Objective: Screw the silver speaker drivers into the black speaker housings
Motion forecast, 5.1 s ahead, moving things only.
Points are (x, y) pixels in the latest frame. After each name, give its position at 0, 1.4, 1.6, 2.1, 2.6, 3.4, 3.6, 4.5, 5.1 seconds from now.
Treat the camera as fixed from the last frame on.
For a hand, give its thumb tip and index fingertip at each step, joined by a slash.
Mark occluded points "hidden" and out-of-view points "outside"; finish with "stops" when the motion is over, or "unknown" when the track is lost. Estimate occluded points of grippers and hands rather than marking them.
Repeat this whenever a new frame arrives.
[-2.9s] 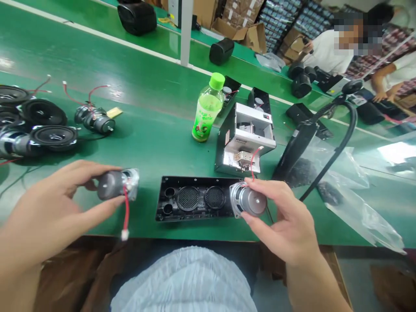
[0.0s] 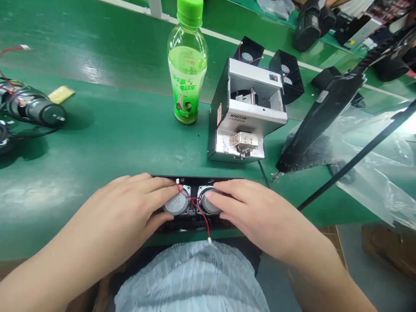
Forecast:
silver speaker driver with red wire: (177, 201) (187, 191) hidden hidden hidden hidden hidden hidden hidden
silver speaker driver with red wire: (209, 200) (219, 192) (223, 192) (217, 192) (219, 193) (218, 193) (218, 192) hidden (223, 191)
black electric screwdriver: (318, 121) (309, 119) (351, 113) outside hidden hidden hidden hidden hidden
left hand: (170, 206)/(179, 194) (175, 197)/(192, 181) (211, 201)/(216, 189) (207, 200)/(214, 184) (210, 202)/(219, 188) (211, 202)/(218, 184) (211, 204)/(218, 183) (236, 190)/(242, 198) (229, 190)/(228, 174)
right hand: (226, 215)/(211, 203) (284, 147)/(286, 128) (346, 126)/(311, 119) outside/(408, 79) unknown

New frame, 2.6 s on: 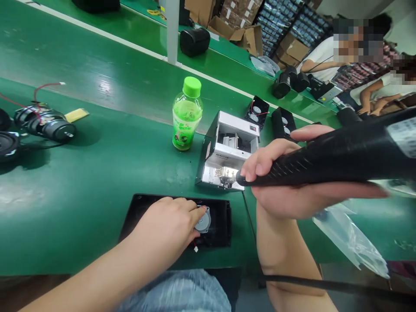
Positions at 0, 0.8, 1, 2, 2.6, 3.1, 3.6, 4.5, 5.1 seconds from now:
black electric screwdriver: (335, 156) (314, 143) (329, 143) (359, 224) (312, 206) (282, 194) (261, 190) (306, 220) (306, 165)
left hand: (193, 228)/(203, 214) (193, 228)/(203, 210) (193, 230)/(203, 209) (215, 220)/(221, 227) (210, 218)/(211, 203) (196, 229)/(198, 215) (197, 227)/(196, 218) (195, 228)/(198, 215) (195, 230)/(198, 213)

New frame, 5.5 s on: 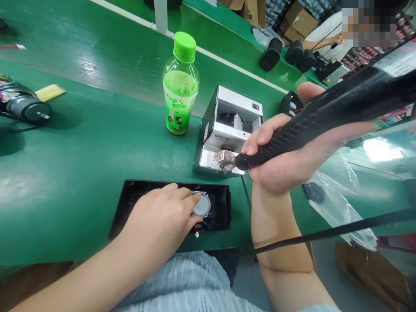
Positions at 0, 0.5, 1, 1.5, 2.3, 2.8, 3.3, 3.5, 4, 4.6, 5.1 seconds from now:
black electric screwdriver: (328, 111) (390, 207) (402, 242) hidden (311, 230) (296, 280) (314, 301) (321, 310) (383, 134) (319, 190) (237, 177)
left hand: (195, 215)/(197, 197) (219, 210)/(221, 212) (219, 222)/(218, 235) (218, 215)/(217, 209) (191, 210)/(200, 198) (193, 213)/(200, 202) (191, 216)/(196, 210) (190, 214)/(197, 208) (192, 214)/(202, 206) (189, 235)/(202, 221) (192, 234)/(203, 221)

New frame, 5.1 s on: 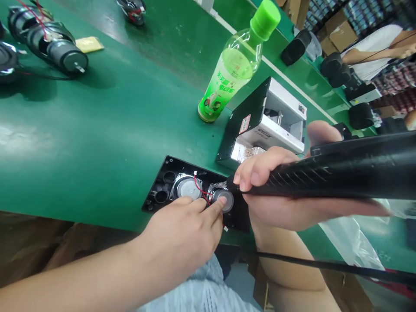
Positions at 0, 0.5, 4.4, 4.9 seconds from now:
black electric screwdriver: (332, 172) (321, 177) (303, 277) (306, 269)
left hand: (209, 223)/(220, 213) (209, 222)/(218, 216) (201, 196)/(200, 201) (201, 196)/(199, 203)

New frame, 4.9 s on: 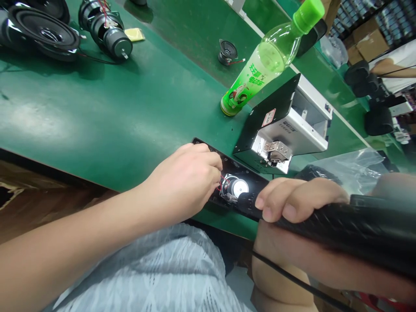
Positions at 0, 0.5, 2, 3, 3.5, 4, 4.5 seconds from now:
black electric screwdriver: (341, 227) (387, 223) hidden hidden (362, 248) (331, 237) (331, 245)
left hand: (220, 179)/(216, 186) (218, 178)/(214, 186) (206, 180)/(205, 194) (293, 111)/(282, 122) (186, 190)/(204, 169) (190, 186)/(204, 172) (190, 185)/(205, 171)

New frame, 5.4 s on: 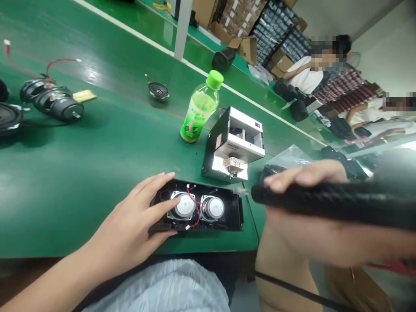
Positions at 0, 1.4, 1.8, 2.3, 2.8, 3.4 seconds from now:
silver speaker driver with red wire: (184, 205) (194, 208) stops
black electric screwdriver: hidden (310, 174) (298, 169) (295, 169) (297, 167) (290, 166)
left hand: (169, 220)/(179, 203) (194, 211)/(194, 204) (199, 210)/(195, 203) (198, 211)/(195, 203) (197, 214)/(192, 204) (200, 214)/(192, 205)

